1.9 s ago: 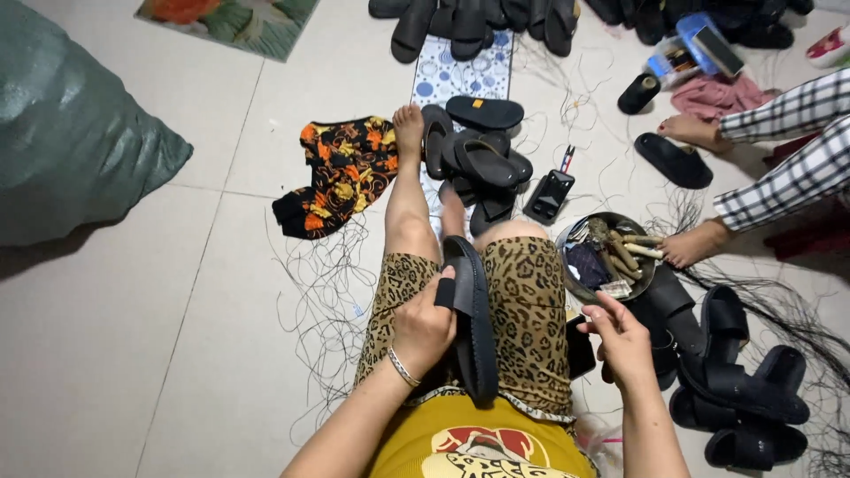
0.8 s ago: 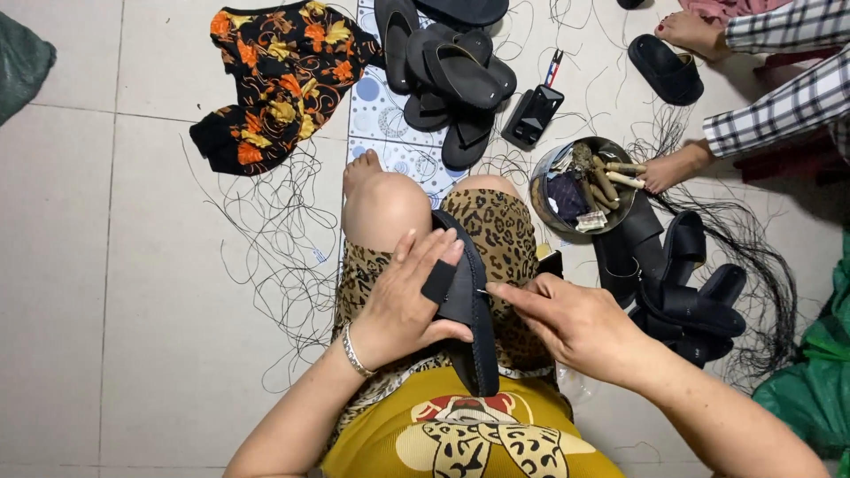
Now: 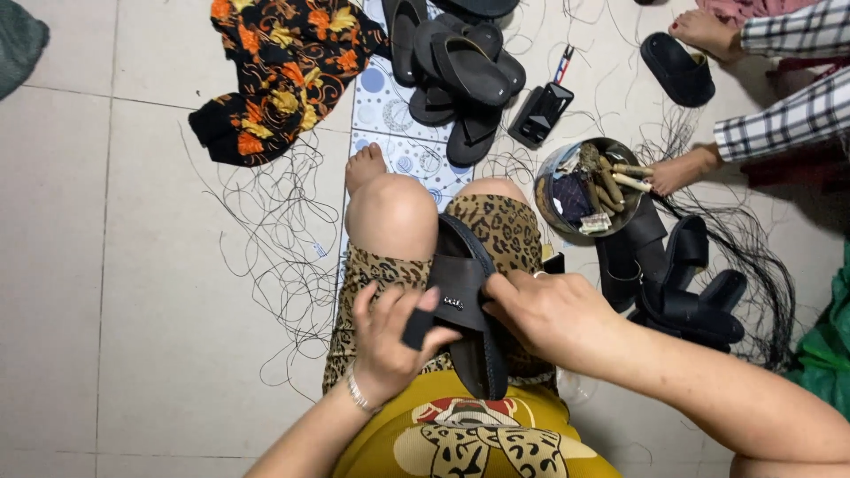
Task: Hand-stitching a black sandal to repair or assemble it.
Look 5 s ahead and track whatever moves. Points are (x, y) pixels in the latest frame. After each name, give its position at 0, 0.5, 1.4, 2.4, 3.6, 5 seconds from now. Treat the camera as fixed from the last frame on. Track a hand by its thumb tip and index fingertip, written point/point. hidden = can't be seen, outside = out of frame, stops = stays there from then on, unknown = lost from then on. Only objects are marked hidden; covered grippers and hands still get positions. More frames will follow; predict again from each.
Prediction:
black slide sandal: (467, 303) (465, 306) (463, 307) (463, 307) (451, 307) (454, 308)
black stitching thread: hidden (458, 329) (419, 318) (366, 308) hidden (462, 335)
left hand: (461, 333)/(431, 295) (454, 326)/(457, 327) (396, 332)/(407, 315) (306, 308)/(311, 303) (428, 390)/(431, 384) (458, 321)/(454, 308)
right hand: (491, 310)/(506, 296) (479, 299)/(492, 287) (529, 351)/(526, 288) (652, 256)/(655, 257) (466, 311)/(467, 307) (534, 305)/(511, 302)

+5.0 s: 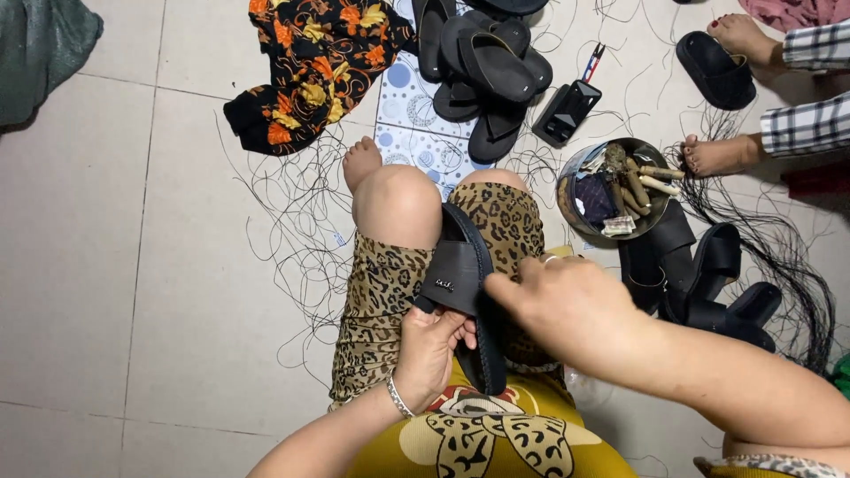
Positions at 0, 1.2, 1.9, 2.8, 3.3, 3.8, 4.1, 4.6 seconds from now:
stitching awl: (511, 288) (516, 281) hidden hidden hidden hidden hidden (578, 259)
black stitching thread: (471, 323) hidden (467, 331) (424, 315) hidden hidden hidden hidden
left hand: (469, 309)/(465, 296) (368, 310)/(352, 279) (467, 342)/(469, 335) (409, 326)/(414, 309) (368, 327)/(376, 326) (396, 341)/(385, 341) (470, 405)/(477, 354) (442, 391)/(422, 410)
right hand: (545, 296)/(520, 291) (552, 295)/(492, 275) (495, 285)/(482, 275) (527, 318)/(521, 313) unknown

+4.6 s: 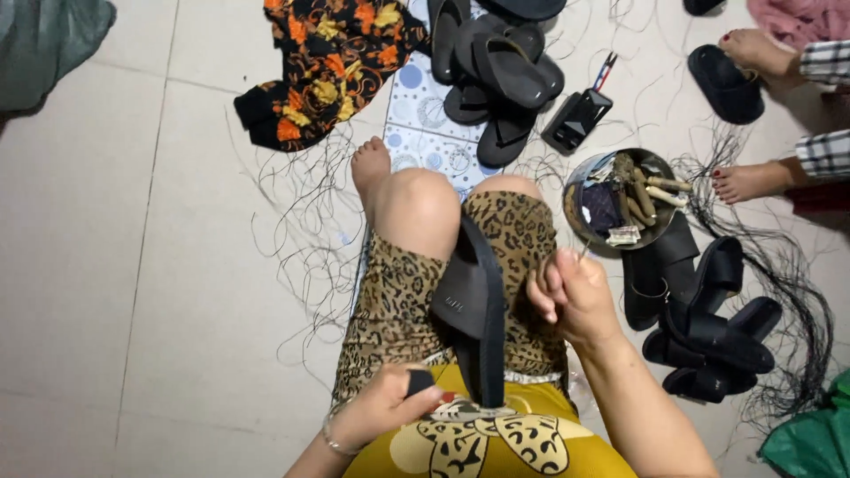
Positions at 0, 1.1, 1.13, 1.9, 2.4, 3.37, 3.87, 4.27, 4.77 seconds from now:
stitching awl: (580, 260) (532, 294) (532, 293) (518, 281) (567, 294) (672, 323) hidden hidden hidden
black stitching thread: hidden hidden hidden hidden hidden (412, 310) (391, 291) (409, 296) (436, 303)
left hand: (440, 386)/(419, 405) (496, 344)/(481, 241) (498, 344)/(483, 241) (420, 362)/(427, 357) (477, 313)/(472, 315) (388, 324)/(396, 315) (353, 311)/(351, 292) (278, 302)/(280, 291) (432, 323)/(418, 298)
right hand: (563, 253)/(563, 295) (576, 320)/(512, 283) (578, 320)/(511, 282) (504, 295)/(486, 241) (504, 292)/(484, 255) (628, 334)/(627, 324) (541, 303)/(526, 275) unknown

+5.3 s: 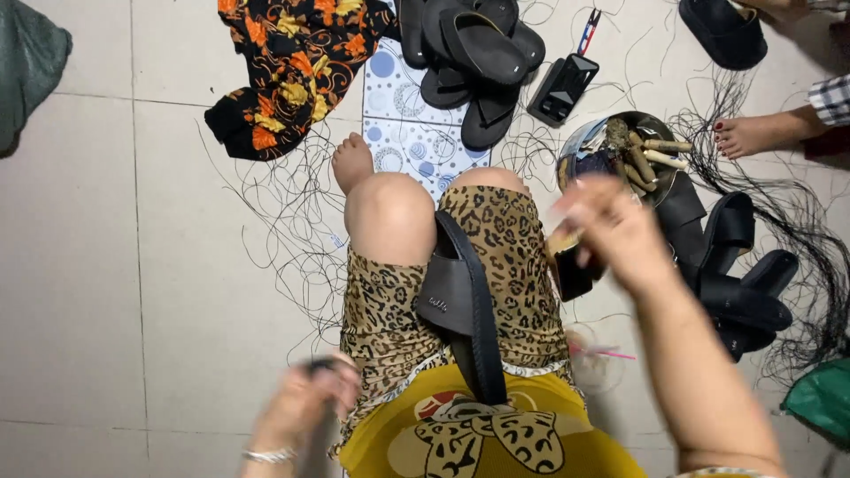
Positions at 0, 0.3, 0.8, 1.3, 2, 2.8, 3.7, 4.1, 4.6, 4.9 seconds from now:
stitching awl: (592, 252) (563, 265) (516, 286) (495, 274) (634, 277) (567, 313) (612, 265) (624, 252) (564, 255) (618, 236)
black stitching thread: hidden hidden hidden hidden (453, 337) (401, 327) (309, 318) hidden hidden hidden
left hand: (344, 373)/(345, 383) (345, 311)/(306, 275) (487, 339)/(454, 256) (396, 365)/(396, 357) (451, 328)/(451, 330) (381, 329)/(386, 326) (258, 319)/(262, 325) (434, 373)/(444, 366) (435, 372)/(413, 392) (352, 367)/(348, 367)
right hand: (567, 217)/(562, 219) (550, 292)/(514, 257) (557, 305)/(496, 282) (516, 300)/(495, 288) (635, 298)/(635, 285) (531, 329)/(540, 340) (717, 179)/(715, 187) (640, 230)/(630, 205) (541, 259)/(539, 308) (595, 214)/(598, 173)

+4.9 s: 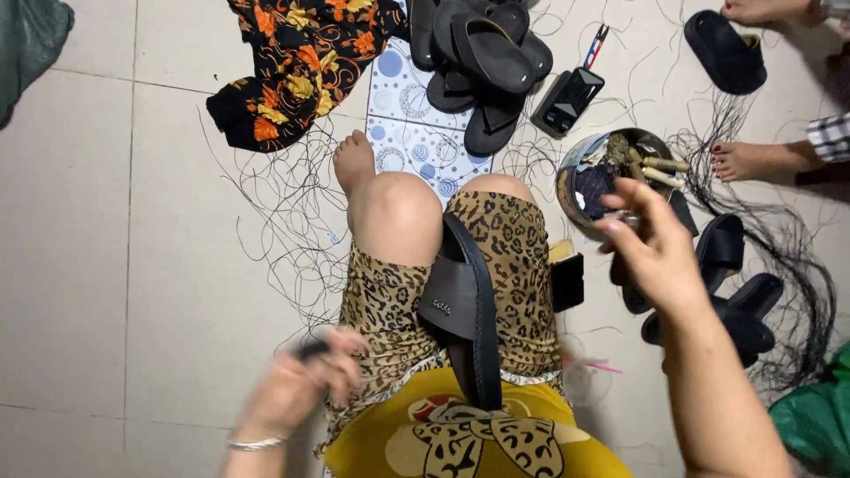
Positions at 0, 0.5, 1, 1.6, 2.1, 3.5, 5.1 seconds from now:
stitching awl: (622, 252) (522, 294) (525, 296) (522, 288) (511, 282) (608, 298) hidden
left hand: (348, 365)/(344, 365) (474, 357)/(447, 258) (488, 342)/(467, 249) (489, 345)/(462, 248) (488, 338)/(467, 242) (462, 334)/(460, 339) (385, 354)/(388, 336)
right hand: (601, 228)/(606, 189) (544, 319)/(504, 289) (573, 323)/(499, 290) (560, 312)/(516, 289) (522, 310)/(507, 291) (643, 332)/(573, 296) (774, 203)/(783, 190)

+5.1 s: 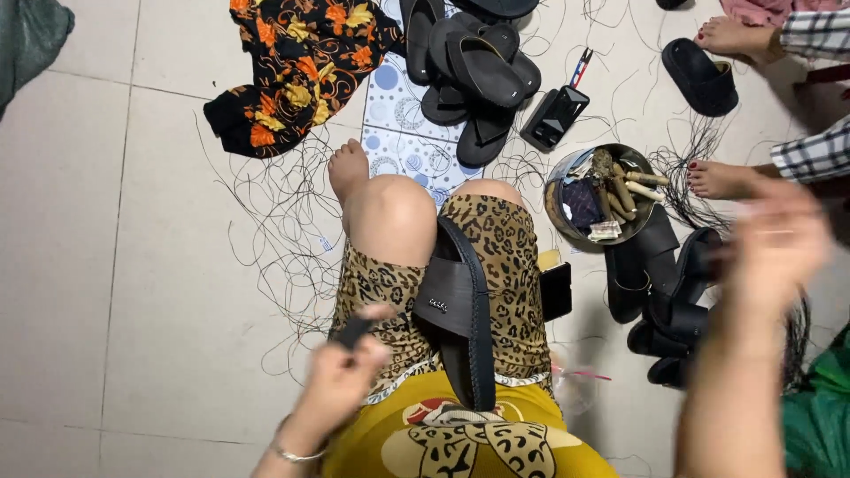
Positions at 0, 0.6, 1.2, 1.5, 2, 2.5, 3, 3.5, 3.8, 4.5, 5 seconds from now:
stitching awl: hidden hidden (513, 287) (516, 284) (496, 279) (484, 277) (594, 245) (572, 277) (558, 297) (546, 290) (538, 286)
black stitching thread: hidden hidden hidden hidden hidden hidden hidden (418, 337) (415, 331) (282, 325) (363, 334)
left hand: (382, 353)/(385, 335) (403, 383)/(373, 396) (438, 340)/(405, 262) (477, 346)/(456, 254) (481, 338)/(452, 249) (435, 368)/(438, 363) (456, 325)/(446, 328) (400, 342)/(403, 339) (391, 337)/(396, 334) (202, 325)/(202, 332) (458, 404)/(469, 365)
right hand: (745, 210)/(753, 198) (551, 253)/(547, 296) (532, 307)/(491, 281) (556, 313)/(489, 284) (497, 295)/(486, 282) (484, 296)/(479, 284) (575, 273)/(593, 289) (545, 399)/(553, 397) (522, 317)/(522, 310) (767, 176)/(770, 178) (515, 297)/(503, 263)

